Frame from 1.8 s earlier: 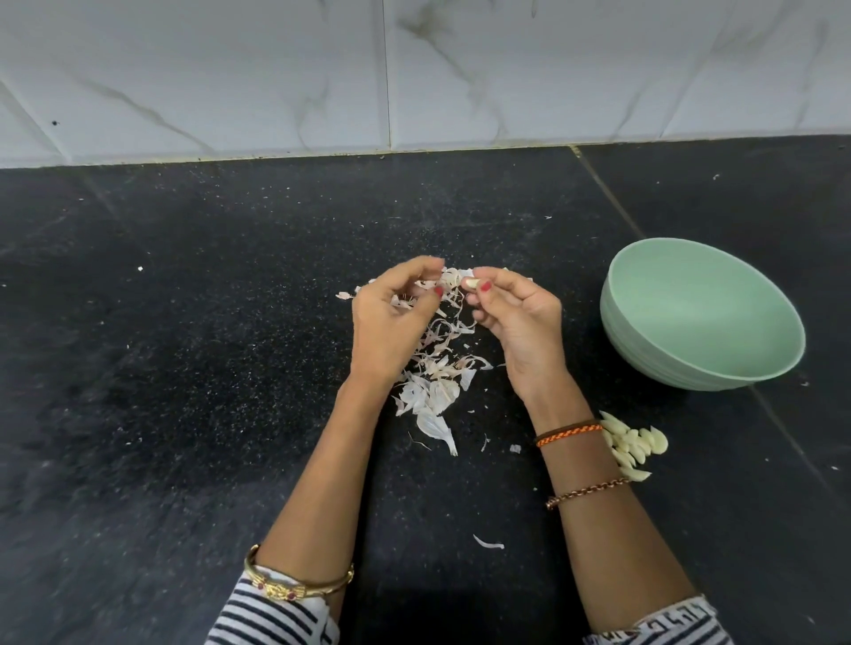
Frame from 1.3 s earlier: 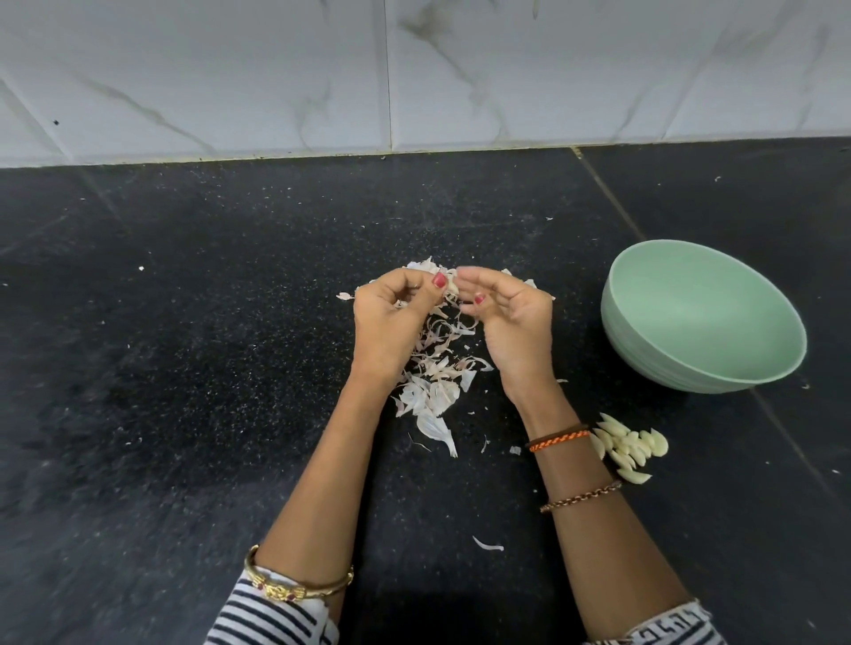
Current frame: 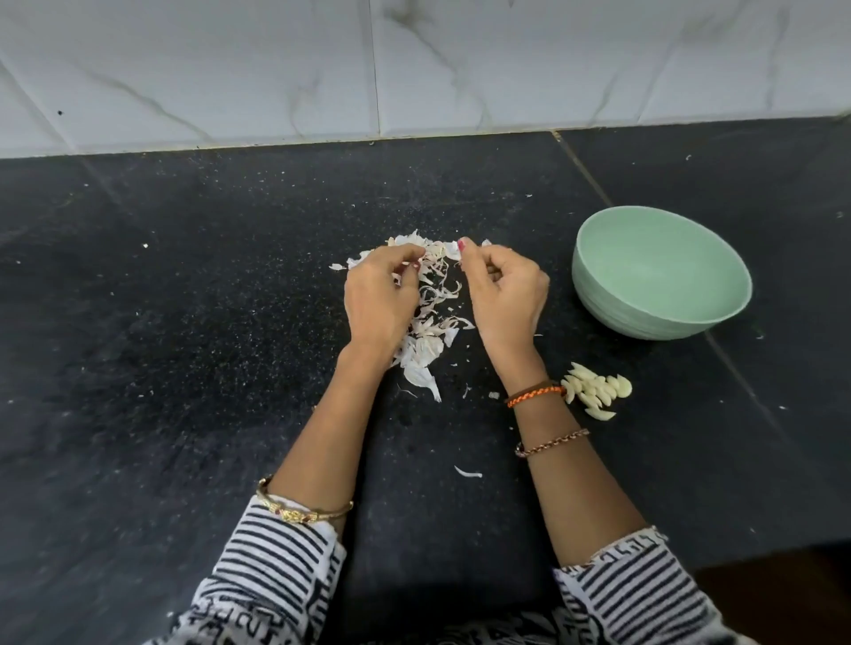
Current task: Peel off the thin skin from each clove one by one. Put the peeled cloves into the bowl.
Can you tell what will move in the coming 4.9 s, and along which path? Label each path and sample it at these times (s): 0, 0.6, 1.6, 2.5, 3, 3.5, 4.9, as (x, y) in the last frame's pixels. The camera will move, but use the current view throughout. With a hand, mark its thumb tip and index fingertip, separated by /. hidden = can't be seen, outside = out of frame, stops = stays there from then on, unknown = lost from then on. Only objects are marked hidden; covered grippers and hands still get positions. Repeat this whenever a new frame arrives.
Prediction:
bunch of peeled garlic cloves: (596, 391) (596, 391) (596, 391) (596, 391) (588, 381) hidden (644, 294)
left hand: (407, 263)/(420, 249) (435, 309)/(455, 294) (398, 307)/(426, 282) (461, 316)/(469, 297) (467, 330)/(483, 315) (528, 339)/(534, 326) (514, 313)/(521, 301)
right hand: (464, 236)/(463, 276) (612, 365)/(602, 333) (446, 394)/(462, 335) (551, 368)/(568, 338) (577, 356)/(590, 348) (557, 387)/(592, 409) (632, 217)/(631, 227)

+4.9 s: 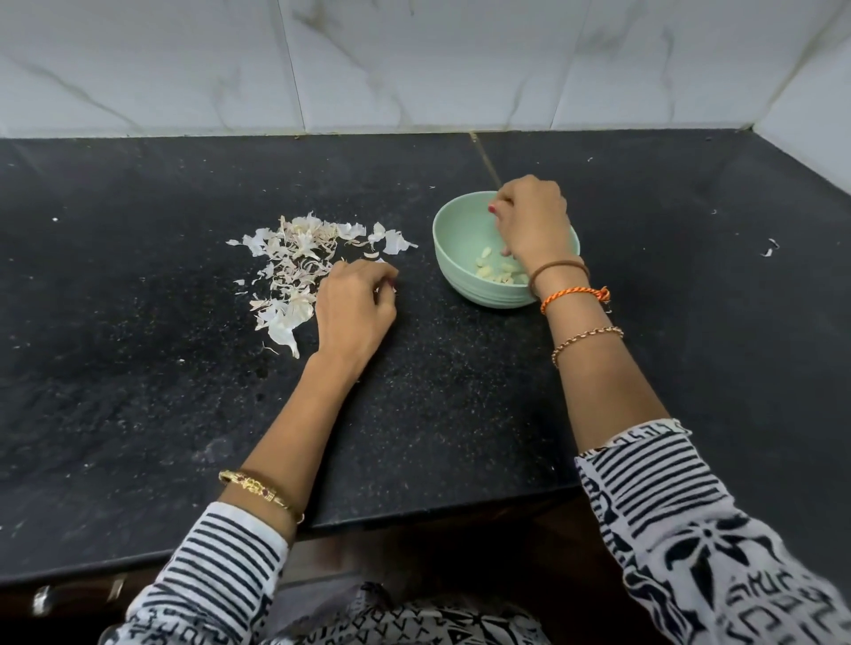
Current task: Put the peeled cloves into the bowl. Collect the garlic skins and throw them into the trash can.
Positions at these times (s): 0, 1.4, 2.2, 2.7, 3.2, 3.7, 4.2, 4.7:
pile of papery garlic skins: (300, 270) (296, 264) (275, 285) (272, 342) (264, 346) (245, 326) (255, 302) (333, 268)
left hand: (379, 283)/(391, 274) (229, 251)/(244, 261) (209, 200)/(239, 204) (183, 249)/(246, 250) (173, 254)/(226, 261) (162, 246)/(239, 252) (150, 241)/(209, 247) (223, 252)/(227, 294)
right hand: (488, 200)/(494, 210) (282, 313)/(367, 247) (260, 253)/(254, 254) (290, 271)/(267, 268) (279, 303)/(327, 274) (188, 377)/(278, 275) (248, 302)/(259, 283) (335, 267)/(329, 295)

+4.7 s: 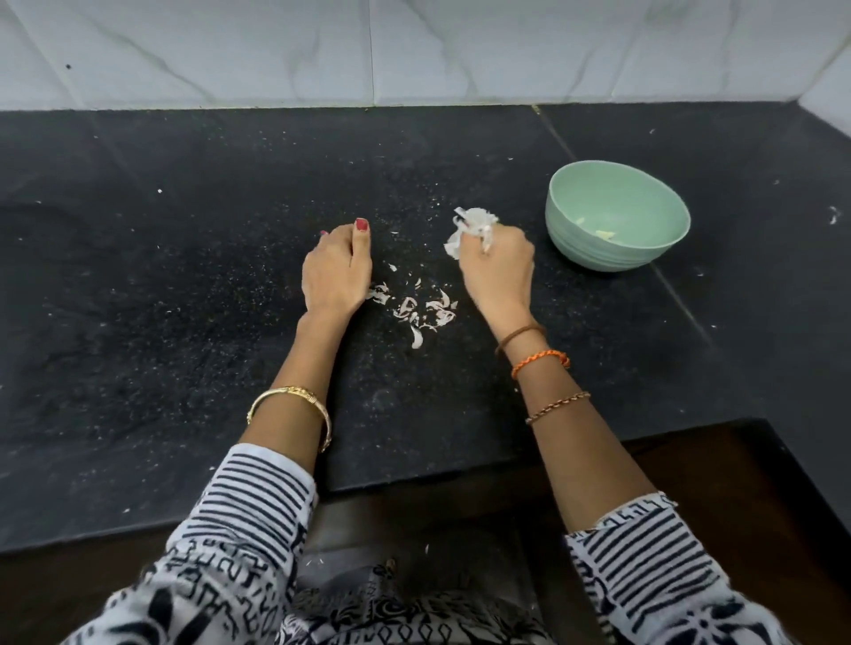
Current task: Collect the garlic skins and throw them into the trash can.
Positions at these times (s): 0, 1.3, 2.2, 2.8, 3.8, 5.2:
pile of papery garlic skins: (473, 233) (531, 263) (530, 286) (284, 470) outside outside
small bunch of garlic skin scraps: (416, 311) (456, 309) hidden hidden hidden hidden
left hand: (355, 219)/(357, 260) (495, 312)/(452, 284) (438, 300)/(418, 300) (229, 571)/outside outside outside
right hand: (473, 231)/(467, 258) (519, 257)/(527, 285) (515, 284)/(522, 301) (267, 451)/(305, 495) outside outside

